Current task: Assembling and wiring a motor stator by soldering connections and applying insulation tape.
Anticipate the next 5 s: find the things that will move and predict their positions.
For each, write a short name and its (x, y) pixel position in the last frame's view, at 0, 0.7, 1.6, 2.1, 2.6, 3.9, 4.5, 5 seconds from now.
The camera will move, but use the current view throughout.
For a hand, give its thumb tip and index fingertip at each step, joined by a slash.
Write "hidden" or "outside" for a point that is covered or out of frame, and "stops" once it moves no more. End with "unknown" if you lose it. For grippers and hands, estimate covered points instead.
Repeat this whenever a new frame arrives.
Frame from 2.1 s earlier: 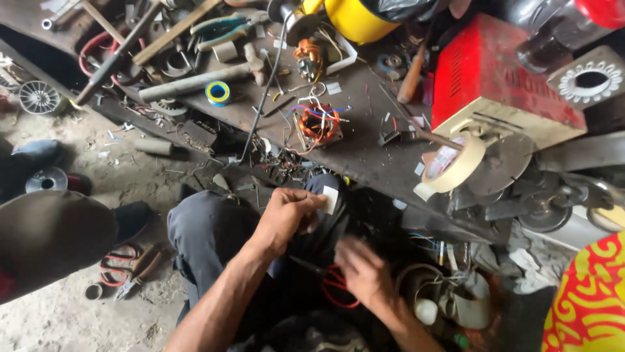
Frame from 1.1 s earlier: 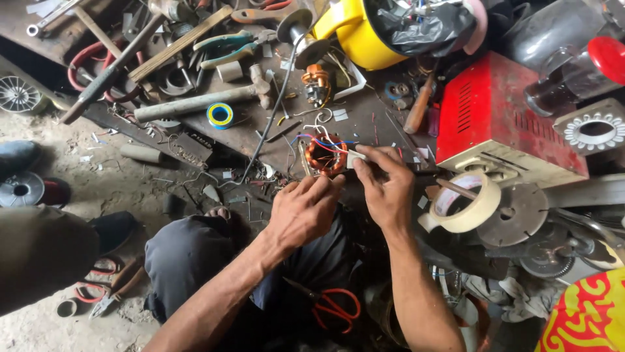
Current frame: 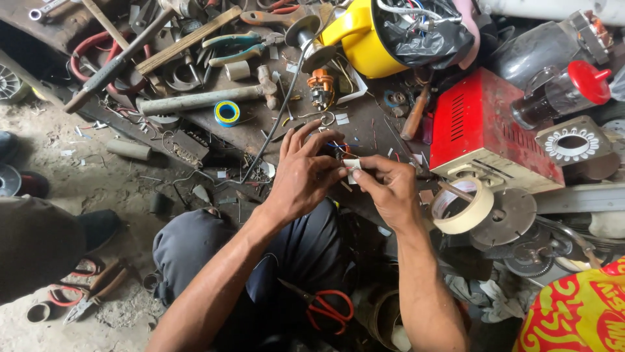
red-handled scissors: (320, 304) (320, 304) (320, 304) (320, 304) (320, 304) (320, 304) (321, 301) (408, 304)
masking tape roll: (463, 205) (463, 205) (463, 205) (463, 205) (463, 205) (463, 205) (463, 205) (448, 202)
copper-wound motor stator with lead wires: (336, 154) (328, 151) (325, 153) (325, 150) (323, 151) (322, 153) (334, 154) (334, 154)
piece of masking tape: (352, 169) (347, 167) (342, 169) (342, 167) (341, 172) (337, 170) hidden hidden
left hand: (348, 172)/(342, 171) (343, 168)/(339, 170) (336, 171)/(336, 172) (333, 170)/(333, 169) (332, 169)/(331, 173) (334, 171)/(332, 168) (352, 200)/(352, 183) (408, 224)/(408, 227)
right hand: (353, 173)/(354, 166) (345, 175)/(346, 169) (343, 169)/(345, 165) (340, 171)/(342, 162) (348, 163)/(342, 155) (340, 171)/(343, 166) (330, 323)/(332, 299) (392, 314)/(401, 299)

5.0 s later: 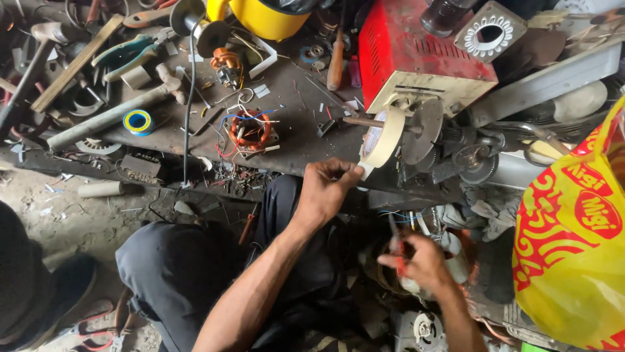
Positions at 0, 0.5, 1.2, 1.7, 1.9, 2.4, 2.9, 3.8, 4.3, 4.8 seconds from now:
red-handled scissors: (398, 250) (414, 210) (315, 274) stops
masking tape roll: (382, 138) (383, 144) (377, 125) stops
copper-wound motor stator with lead wires: (250, 130) (250, 130) (250, 130) (250, 130) (250, 130) (250, 130) (260, 122) (260, 118) stops
piece of masking tape: hidden (359, 191) (305, 203) (267, 189) (275, 194) (283, 93) (282, 109) (277, 119) (272, 115) (275, 125)
left hand: (357, 173)/(360, 177) (353, 200)/(351, 205) (300, 207)/(303, 219) (256, 198)/(268, 199) (267, 206)/(281, 203) (210, 86)/(213, 78) (274, 119)/(278, 124) (279, 125)/(279, 126) (277, 122)/(279, 127) (276, 122)/(282, 131)
right hand: (385, 264)/(391, 248) (400, 216)/(407, 213) (315, 228)/(311, 223) (303, 180)/(296, 184) (293, 187)/(275, 186) (287, 104)/(294, 107) (287, 117)/(287, 117) (286, 133)/(288, 126) (285, 126)/(287, 123) (291, 126)/(289, 122)

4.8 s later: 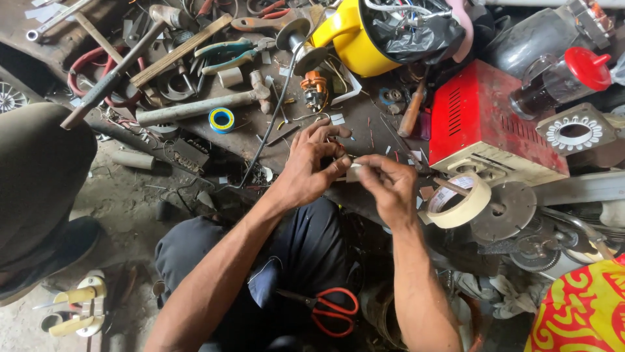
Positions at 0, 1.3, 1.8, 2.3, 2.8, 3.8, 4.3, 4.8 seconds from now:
red-handled scissors: (323, 307) (323, 307) (323, 307) (323, 307) (323, 307) (319, 300) (382, 306) (442, 284)
masking tape roll: (459, 200) (459, 200) (459, 200) (459, 200) (459, 200) (459, 200) (439, 201) (451, 213)
left hand: (350, 163)/(349, 171) (348, 170)/(345, 167) (344, 166)/(345, 168) (347, 167)/(346, 166) (346, 169)/(346, 168) (352, 196)/(355, 183) (403, 221)/(404, 217) (391, 255)/(387, 263)
right hand: (358, 168)/(356, 163) (353, 166)/(353, 163) (363, 161)/(354, 152) (356, 168)/(364, 166) (350, 171)/(353, 160) (333, 319)/(331, 293) (376, 317)/(381, 309) (435, 289)/(430, 272)

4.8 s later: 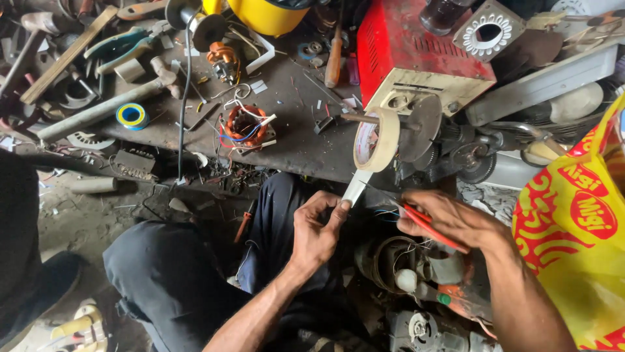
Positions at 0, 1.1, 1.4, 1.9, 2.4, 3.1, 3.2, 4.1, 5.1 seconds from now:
red-handled scissors: (414, 217) (313, 278) stops
masking tape roll: (377, 140) (364, 119) stops
copper-wound motor stator with lead wires: (246, 127) (246, 127) (246, 127) (253, 118) stops
piece of masking tape: (353, 191) (245, 165) (284, 177) (315, 115) (297, 117) (287, 122) (287, 122) (283, 131) (279, 122)
left hand: (348, 202)/(347, 211) (248, 186)/(257, 176) (257, 192)/(276, 183) (266, 122)/(262, 120) (268, 119)/(267, 110) (274, 123)/(273, 125) (274, 123)/(272, 125) (267, 118)/(274, 125) (270, 125)/(270, 124)
right hand: (406, 223)/(402, 210) (320, 171)/(316, 171) (295, 168)/(281, 174) (302, 119)/(303, 115) (286, 125)/(285, 125) (280, 134)/(281, 118) (279, 135)/(280, 119) (289, 118)/(278, 111) (279, 116)/(274, 113)

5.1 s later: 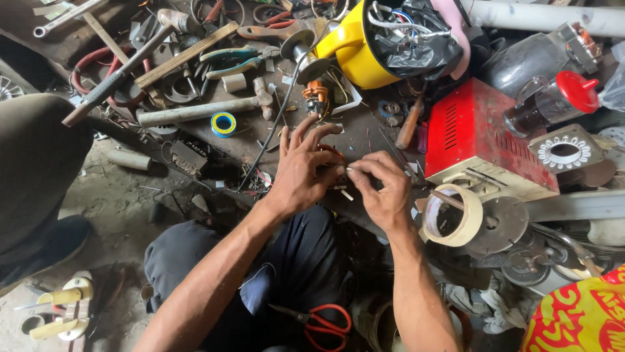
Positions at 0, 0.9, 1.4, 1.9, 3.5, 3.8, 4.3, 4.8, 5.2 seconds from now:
red-handled scissors: (316, 323) (316, 323) (316, 323) (316, 323) (456, 315) (454, 299) (393, 292) (302, 328) (302, 328)
masking tape roll: (452, 214) (452, 214) (452, 214) (452, 214) (456, 225) (464, 233) (436, 221) stops
copper-wound motor stator with lead wires: (329, 159) (330, 160) (329, 158) (326, 162) (317, 166) stops
piece of masking tape: hidden hidden hidden hidden (409, 255) (404, 264) (348, 257) (319, 267) (301, 298)
left hand: (342, 172)/(341, 171) (342, 173)/(339, 172) (343, 174)/(341, 173) (343, 175)/(341, 166) (398, 264)/(397, 267) (392, 274)/(389, 277) (338, 267)/(340, 271) (303, 274)/(307, 286) (294, 288)/(296, 301)
right hand: (354, 168)/(350, 164) (349, 172)/(350, 168) (349, 171)/(352, 167) (363, 187)/(359, 181) (479, 315)/(469, 301) (461, 321)/(453, 286) (394, 310)/(396, 296) (315, 285)/(304, 282) (312, 283)/(302, 281)

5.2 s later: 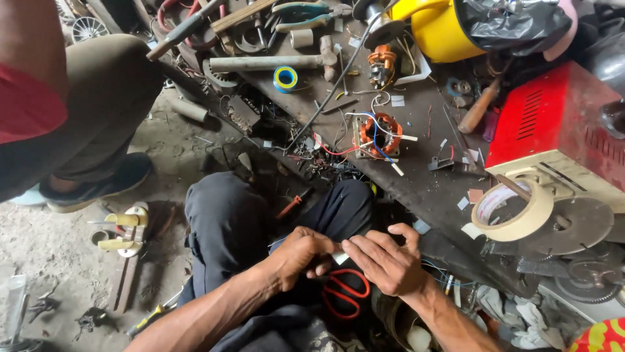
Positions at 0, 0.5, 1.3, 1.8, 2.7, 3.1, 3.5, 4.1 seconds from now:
piece of masking tape: (341, 257) (348, 183) (348, 161) (364, 170) (410, 129) (432, 132) (404, 144) (402, 144)
left hand: (334, 247)/(334, 259) (318, 125)/(333, 124) (317, 148)/(332, 142) (328, 125)/(334, 124) (384, 147)/(385, 139) (394, 147)/(394, 142) (395, 146)/(391, 145) (393, 140)/(391, 147)
right hand: (353, 245)/(345, 240) (359, 174)/(356, 162) (358, 156)/(354, 152) (362, 172)/(363, 161) (400, 133)/(398, 141) (418, 135)/(415, 132) (393, 152)/(399, 145) (392, 147)/(392, 141)

